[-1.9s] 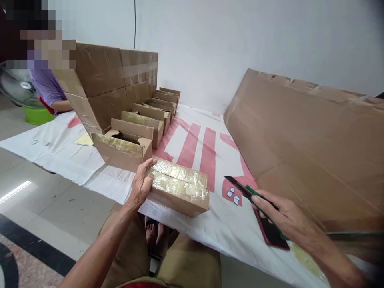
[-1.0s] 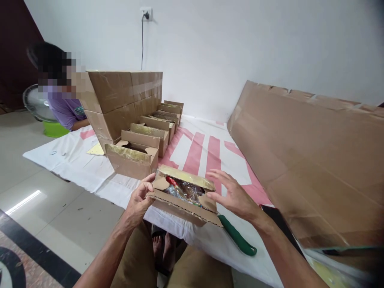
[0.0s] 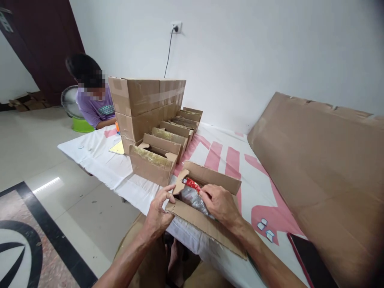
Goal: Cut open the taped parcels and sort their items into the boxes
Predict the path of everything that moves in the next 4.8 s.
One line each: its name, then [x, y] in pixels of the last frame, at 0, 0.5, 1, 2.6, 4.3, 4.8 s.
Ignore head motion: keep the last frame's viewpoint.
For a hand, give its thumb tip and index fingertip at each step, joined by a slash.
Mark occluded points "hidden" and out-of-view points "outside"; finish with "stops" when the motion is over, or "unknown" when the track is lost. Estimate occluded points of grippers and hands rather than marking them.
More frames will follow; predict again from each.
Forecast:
taped cardboard parcel: [205, 206] [213, 213] [205, 215] hidden [215, 202] [215, 202]
red rice cracker bag: [194, 194] [200, 198] [206, 187] [221, 216] [229, 275] [206, 243]
left hand: [172, 210]/[173, 205] [179, 204]/[181, 203] [177, 196]/[178, 197] [162, 235]/[169, 183] [175, 279]/[183, 213] [171, 254]/[182, 208]
right hand: [201, 191]/[200, 199] [211, 198]/[213, 209] [229, 187]/[225, 193] [242, 222]/[248, 213] unknown

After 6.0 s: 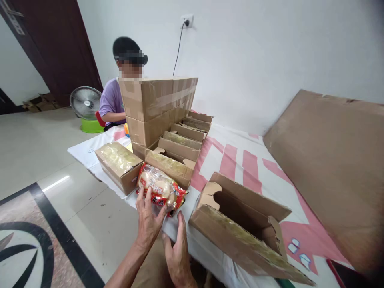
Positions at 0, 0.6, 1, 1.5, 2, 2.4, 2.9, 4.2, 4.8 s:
taped cardboard parcel: [243, 228] [243, 228] [243, 228] [243, 228] [243, 228] [224, 214] [173, 169] [171, 164] [171, 164]
red rice cracker bag: [161, 190] [176, 174] [179, 158] [179, 155] [199, 161] stops
taped cardboard parcel: [119, 166] [119, 166] [119, 166] [119, 166] [119, 166] [119, 166] [119, 166] [120, 168] [168, 223]
open cardboard box: [171, 162] [182, 154] [184, 142] stops
left hand: [163, 203]/[150, 187] [176, 185]/[164, 172] [181, 167]/[169, 156] [178, 165]/[169, 152] [194, 227]/[185, 198] [193, 210]/[186, 199] [169, 182]/[154, 171] [98, 153]/[95, 151] [141, 217]/[132, 204]
right hand: [169, 231]/[179, 213] [180, 236]/[180, 222] [179, 241]/[176, 230] [183, 252]/[176, 245] outside [240, 246]/[243, 228] [185, 194]/[189, 179] [128, 194]/[136, 174] [197, 277]/[207, 240]

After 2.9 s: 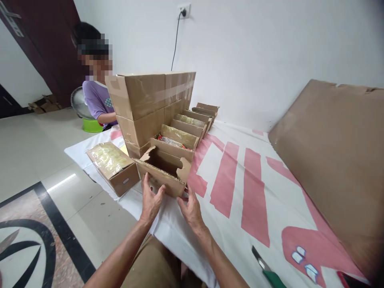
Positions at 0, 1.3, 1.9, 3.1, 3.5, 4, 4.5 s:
taped cardboard parcel: [165, 170] [162, 165] [162, 165] [161, 165] [157, 165] stops
green utility knife: [269, 272] [269, 272] [269, 272] [269, 272] outside [303, 283] [226, 239]
taped cardboard parcel: [113, 167] [111, 170] [156, 229] [191, 235] [203, 237] [217, 246] [211, 244]
left hand: [162, 184]/[147, 172] [88, 155]/[87, 152] [123, 223]/[119, 207] [175, 190]/[154, 173] [172, 207]/[171, 194] [178, 217]/[178, 195] [178, 222]/[187, 205]
right hand: [179, 196]/[183, 180] [118, 196]/[128, 176] outside/[197, 249] unknown

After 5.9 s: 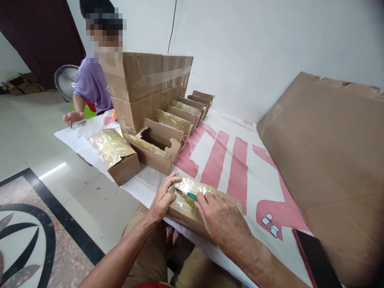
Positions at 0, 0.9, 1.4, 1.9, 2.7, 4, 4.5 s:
green utility knife: [191, 196] [246, 223] [280, 240] [251, 233] outside hidden hidden
taped cardboard parcel: [198, 206] [205, 214] [206, 216] [203, 216] [220, 222] [212, 194] [218, 196]
left hand: [172, 198]/[180, 181] [172, 196]/[178, 182] [171, 196]/[177, 182] [167, 204]/[162, 183] [315, 185]/[302, 182] [177, 193]/[176, 184] [183, 191]/[178, 184]

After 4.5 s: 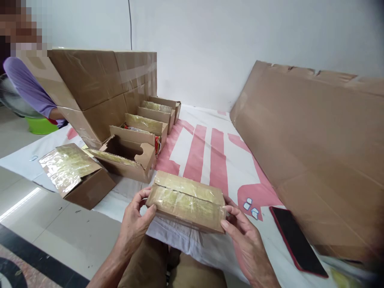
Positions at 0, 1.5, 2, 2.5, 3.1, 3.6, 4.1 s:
green utility knife: hidden [240, 207] [237, 208] [281, 219] [246, 241] stops
taped cardboard parcel: [187, 202] [190, 202] [190, 205] [189, 203] [192, 210] [193, 209] [192, 196]
left hand: [157, 200]/[154, 191] [165, 189]/[161, 181] [162, 189]/[161, 184] [162, 188]/[159, 179] [156, 207]/[153, 204] [150, 236]/[157, 229] [134, 173]/[117, 168]
right hand: [222, 215]/[221, 210] [245, 210]/[240, 211] [242, 206]/[254, 217] [279, 227]/[272, 223] [235, 212]/[229, 193] [211, 168]/[219, 179] [200, 162]/[200, 164]

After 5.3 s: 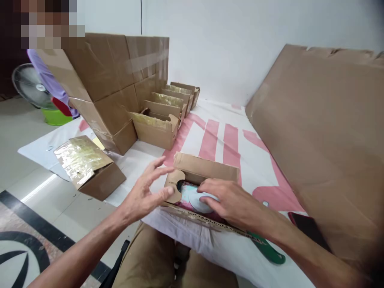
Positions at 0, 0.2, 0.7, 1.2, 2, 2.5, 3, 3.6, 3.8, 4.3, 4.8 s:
taped cardboard parcel: [204, 192] [203, 194] [202, 200] [201, 202] [201, 202] [201, 202] [201, 202] [203, 197] [206, 203] [164, 176] [146, 160]
pink wet wipes pack: [198, 199] [190, 197] [189, 188] [217, 219] [138, 133] [142, 147] [144, 148] [140, 151] [140, 151] [140, 151] hidden
left hand: [172, 184]/[174, 169] [166, 202]/[179, 190] [170, 208]/[172, 181] [193, 236]/[167, 153] [114, 143]/[114, 140] [136, 147]/[136, 148] unknown
right hand: [202, 194]/[197, 193] [196, 204]/[185, 185] [195, 194]/[191, 174] [226, 215]/[213, 175] [160, 155]/[166, 101] [150, 147]/[153, 142] [148, 143]/[148, 137] [255, 201]/[234, 175] [239, 240]/[246, 186] [182, 168]/[190, 152] [163, 150]/[167, 142]

